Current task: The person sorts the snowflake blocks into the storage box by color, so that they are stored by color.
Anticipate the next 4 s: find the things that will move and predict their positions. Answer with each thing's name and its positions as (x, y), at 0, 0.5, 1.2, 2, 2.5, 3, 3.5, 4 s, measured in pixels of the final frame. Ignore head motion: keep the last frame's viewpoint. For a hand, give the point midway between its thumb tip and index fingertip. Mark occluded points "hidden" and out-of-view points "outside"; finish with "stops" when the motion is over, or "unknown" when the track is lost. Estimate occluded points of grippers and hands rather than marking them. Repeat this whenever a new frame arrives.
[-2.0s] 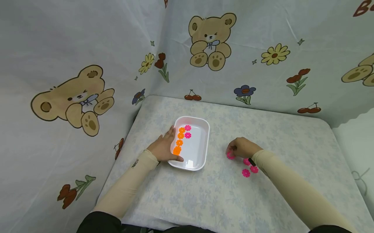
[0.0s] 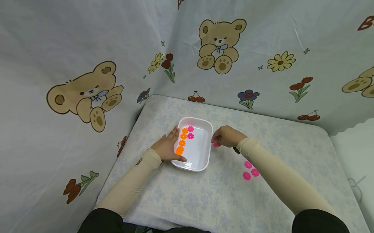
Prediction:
pink snowflake block: (216, 144) (210, 142) (192, 140) (188, 141) stops
right hand: (217, 144) (210, 143) (192, 140) (189, 141) (206, 142) (234, 152) (252, 161) (251, 167)

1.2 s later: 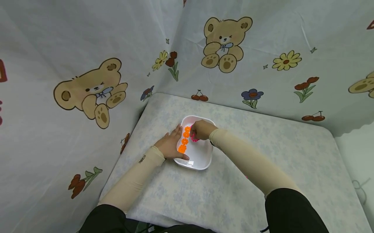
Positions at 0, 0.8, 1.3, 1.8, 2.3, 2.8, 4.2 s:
pink snowflake block: (251, 165) (251, 165) (251, 165) (251, 165) (251, 165) (251, 164) (231, 150)
right hand: (195, 139) (192, 139) (209, 141) (237, 152) (255, 161) (254, 167) (233, 152)

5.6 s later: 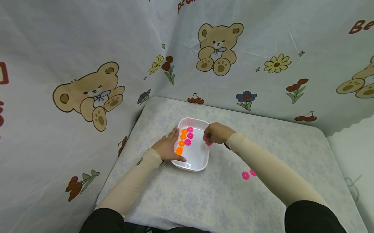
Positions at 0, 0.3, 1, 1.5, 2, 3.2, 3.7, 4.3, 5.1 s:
pink snowflake block: (209, 142) (203, 142) (189, 144) stops
pink snowflake block: (253, 172) (253, 172) (253, 172) (253, 172) (253, 172) (253, 172) (254, 171) (251, 169) (225, 156)
right hand: (209, 144) (202, 144) (191, 145) (190, 147) (191, 146) (246, 172) (256, 174) (254, 173) (227, 158)

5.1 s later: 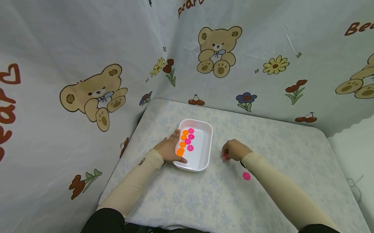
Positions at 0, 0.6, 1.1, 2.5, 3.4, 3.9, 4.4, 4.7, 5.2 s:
pink snowflake block: (226, 156) (220, 148) (208, 144) (187, 153) stops
pink snowflake block: (247, 176) (247, 176) (247, 176) (247, 176) (247, 176) (247, 176) (247, 175) (246, 176) (235, 161)
right hand: (228, 159) (221, 151) (209, 147) (188, 153) (212, 150) (238, 165) (252, 175) (251, 178) (237, 161)

